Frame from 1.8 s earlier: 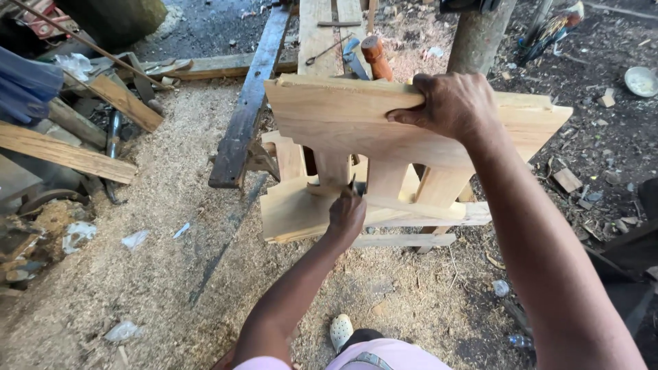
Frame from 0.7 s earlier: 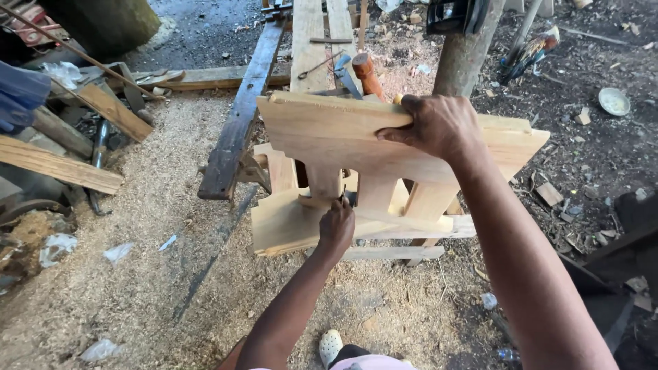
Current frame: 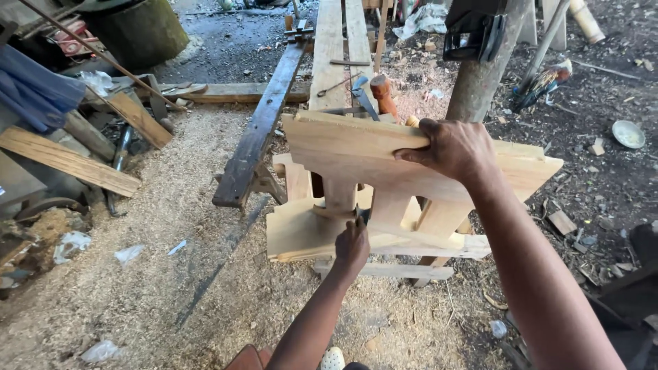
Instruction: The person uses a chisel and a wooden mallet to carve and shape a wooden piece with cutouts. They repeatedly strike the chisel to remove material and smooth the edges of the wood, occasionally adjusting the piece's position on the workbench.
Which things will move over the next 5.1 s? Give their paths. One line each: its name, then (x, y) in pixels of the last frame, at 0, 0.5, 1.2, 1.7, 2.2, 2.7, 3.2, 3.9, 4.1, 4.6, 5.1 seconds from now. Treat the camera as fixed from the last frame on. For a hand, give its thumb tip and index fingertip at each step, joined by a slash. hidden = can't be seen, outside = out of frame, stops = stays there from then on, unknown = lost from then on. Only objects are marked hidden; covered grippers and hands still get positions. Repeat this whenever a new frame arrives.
left hand: (362, 232)/(358, 215) (362, 219)/(361, 209) (367, 224)/(365, 224) (368, 226)/(366, 226) (367, 229)/(364, 230) (366, 229)/(364, 219) (364, 232)/(359, 223) (362, 229)/(359, 220) (357, 240)/(355, 222) (360, 231)/(358, 216) (355, 238)/(353, 220)

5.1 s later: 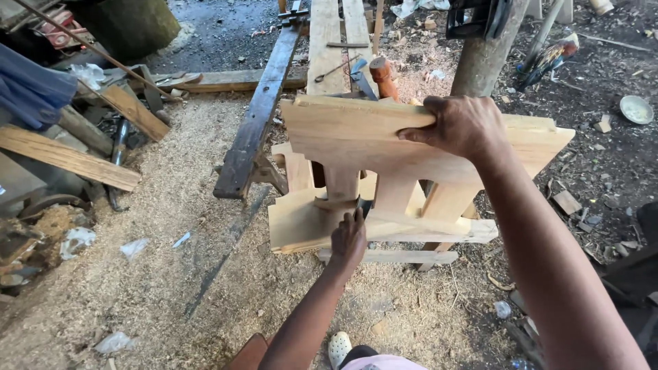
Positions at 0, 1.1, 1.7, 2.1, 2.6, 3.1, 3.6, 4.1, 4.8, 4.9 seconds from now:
light wooden panel with slot cutouts: (405, 164) (409, 157) (432, 167) (438, 182) (440, 183) (437, 185) (438, 183) (435, 182) (434, 178) (431, 179)
small dark metal scraper blade: (363, 208) (357, 220) (344, 199) (355, 201) (375, 199) (357, 204) (365, 198) (350, 202) (357, 200) (364, 195)
left hand: (359, 224)/(356, 207) (355, 237)/(355, 217) (339, 212)/(342, 199) (346, 211)/(353, 200) (357, 209)/(366, 202) (347, 214)/(351, 201) (354, 216)/(353, 208) (351, 216)/(351, 205) (357, 213)/(354, 214) (364, 208)/(358, 212)
right hand: (399, 138)/(434, 120) (402, 120)/(438, 103) (442, 115)/(474, 118) (459, 129)/(494, 145) (459, 131)/(492, 139) (453, 133)/(488, 147) (459, 133)/(494, 151) (454, 131)/(491, 143) (452, 126)/(487, 147) (449, 126)/(485, 142)

